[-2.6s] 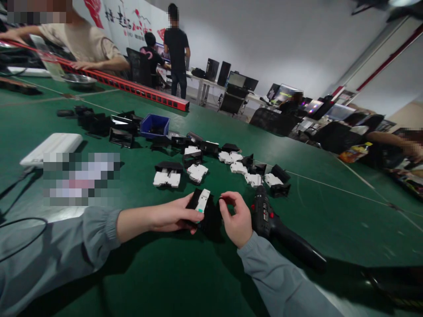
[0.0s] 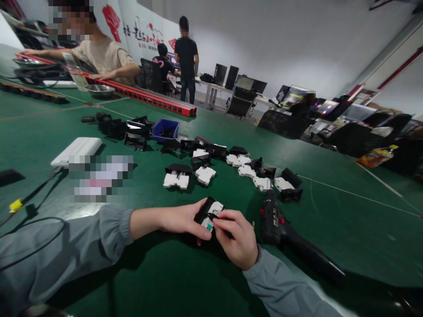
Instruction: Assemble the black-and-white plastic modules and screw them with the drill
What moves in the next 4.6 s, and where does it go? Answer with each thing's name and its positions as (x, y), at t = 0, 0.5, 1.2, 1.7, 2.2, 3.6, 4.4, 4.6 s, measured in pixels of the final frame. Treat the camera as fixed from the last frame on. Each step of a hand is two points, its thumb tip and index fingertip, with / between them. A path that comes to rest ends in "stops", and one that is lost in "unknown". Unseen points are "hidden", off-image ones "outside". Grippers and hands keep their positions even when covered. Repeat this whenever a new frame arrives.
black-and-white module with green tab: (210, 215) (209, 213) (210, 212) (209, 211) (205, 220) (201, 196) (206, 204) (207, 205)
left hand: (211, 238)/(217, 212) (211, 236)/(215, 212) (212, 234)/(217, 210) (211, 230)/(217, 208) (208, 218)/(220, 209) (206, 198)/(207, 186) (210, 210)/(212, 192) (211, 213)/(213, 193)
right hand: (218, 225)/(212, 222) (220, 224)/(213, 219) (220, 224)/(212, 219) (219, 224)/(211, 216) (223, 227)/(217, 210) (224, 210)/(221, 209) (216, 216)/(215, 214) (214, 216)/(215, 210)

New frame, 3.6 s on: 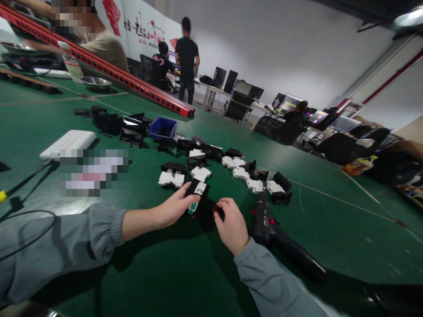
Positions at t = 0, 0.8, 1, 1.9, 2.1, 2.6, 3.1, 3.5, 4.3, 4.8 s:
black-and-white module with green tab: (196, 195) (200, 203) (202, 204) (198, 220) (198, 220) (200, 223) (199, 223) (198, 226) (198, 226) (197, 218)
left hand: (201, 197)/(202, 186) (204, 209)/(207, 191) (205, 211)/(208, 192) (196, 209)/(214, 230) (197, 209)/(209, 230) (198, 220)/(211, 222) (198, 216)/(209, 227) (199, 216)/(207, 231) (203, 218)/(206, 225) (204, 214)/(208, 211)
right hand: (217, 209)/(215, 209) (210, 214)/(209, 212) (208, 215)/(209, 208) (202, 186)/(203, 187) (206, 189)/(206, 189) (206, 192)/(205, 192) (202, 193)/(201, 196) (199, 207)/(201, 209) (197, 208)/(197, 209) (203, 204)/(202, 196)

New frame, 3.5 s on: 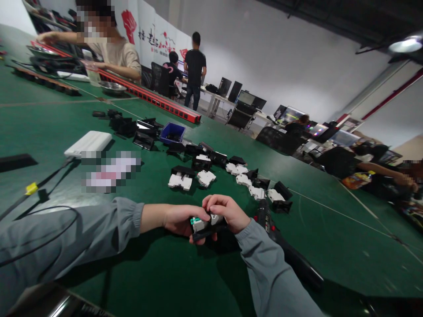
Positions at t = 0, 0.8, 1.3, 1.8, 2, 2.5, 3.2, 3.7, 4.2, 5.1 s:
black-and-white module with green tab: (208, 226) (207, 227) (206, 220) (205, 201) (206, 201) (204, 199) (199, 186) stops
black cordless drill: (276, 239) (276, 239) (276, 239) (273, 233) (273, 233) (276, 241) (236, 269) (234, 270) (233, 269) (238, 276)
left hand: (209, 217)/(215, 232) (212, 220)/(213, 227) (213, 216)/(216, 214) (210, 200)/(213, 194) (211, 201)/(212, 193) (210, 199)/(205, 186) (206, 188)/(200, 178) (208, 190)/(202, 179) stops
right hand: (210, 209)/(210, 211) (208, 209)/(208, 211) (212, 207)/(211, 199) (275, 228)/(276, 224) (268, 235)/(275, 219) (257, 248)/(277, 215) (237, 316)/(235, 258) (239, 313)/(238, 266) outside/(235, 266) outside/(238, 264)

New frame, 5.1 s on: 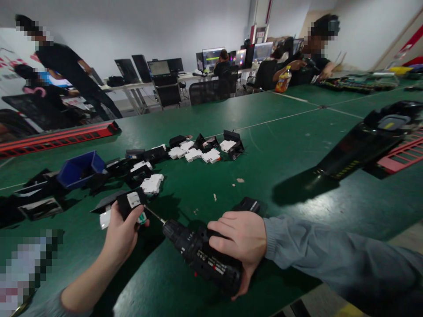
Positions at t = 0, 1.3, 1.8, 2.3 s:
black cordless drill: (213, 252) (213, 253) (212, 252) (203, 243)
right hand: (236, 304)/(208, 241) (237, 309)/(209, 243) (237, 305)/(209, 244) (219, 255)/(212, 244)

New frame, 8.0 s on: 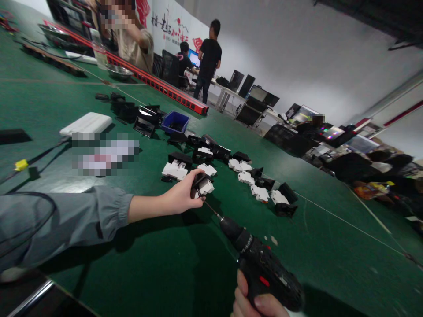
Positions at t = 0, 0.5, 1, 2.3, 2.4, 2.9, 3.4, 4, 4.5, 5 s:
black-and-white module with green tab: (203, 187) (203, 188) (202, 187) (201, 190) (201, 190) (202, 192) (205, 200) (231, 196) (236, 194) (233, 192)
black cordless drill: hidden hidden (266, 263) (293, 250) (287, 247) (267, 243) (272, 251) stops
left hand: (204, 200)/(205, 172) (204, 200)/(206, 172) (205, 197)/(207, 173) (207, 199)/(207, 176) (207, 200)/(207, 177) (209, 204)/(209, 180) (206, 214)/(213, 186) (225, 208)/(239, 186) (233, 201)/(240, 188) (220, 204)/(231, 195)

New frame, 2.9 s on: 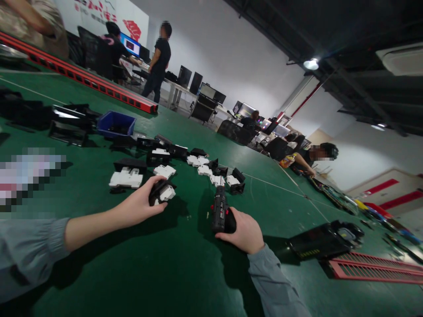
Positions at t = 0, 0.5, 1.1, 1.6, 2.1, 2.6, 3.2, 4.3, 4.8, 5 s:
black-and-white module with green tab: (163, 192) (167, 199) (192, 189) (197, 186) (193, 185) stops
white plastic module: (126, 179) (126, 179) (126, 179) (126, 179) (126, 179) (126, 179) (126, 179) (126, 179) (123, 183) (121, 185)
black plastic housing: (130, 166) (130, 166) (130, 166) (130, 166) (130, 166) (130, 166) hidden (130, 166) (119, 162) (118, 161)
left hand: (169, 201)/(167, 179) (168, 211)/(172, 184) (188, 200)/(197, 178) (195, 193)/(199, 180) (182, 199)/(191, 188) (131, 179)/(140, 168) unknown
right hand: (217, 234)/(227, 210) (211, 252)/(208, 229) (90, 303)/(105, 283) (115, 266)/(128, 262) (125, 257)/(137, 261) (114, 224)/(124, 227) (111, 218)/(119, 220) (113, 215)/(117, 214) (116, 211)/(119, 193) (128, 199)/(130, 187)

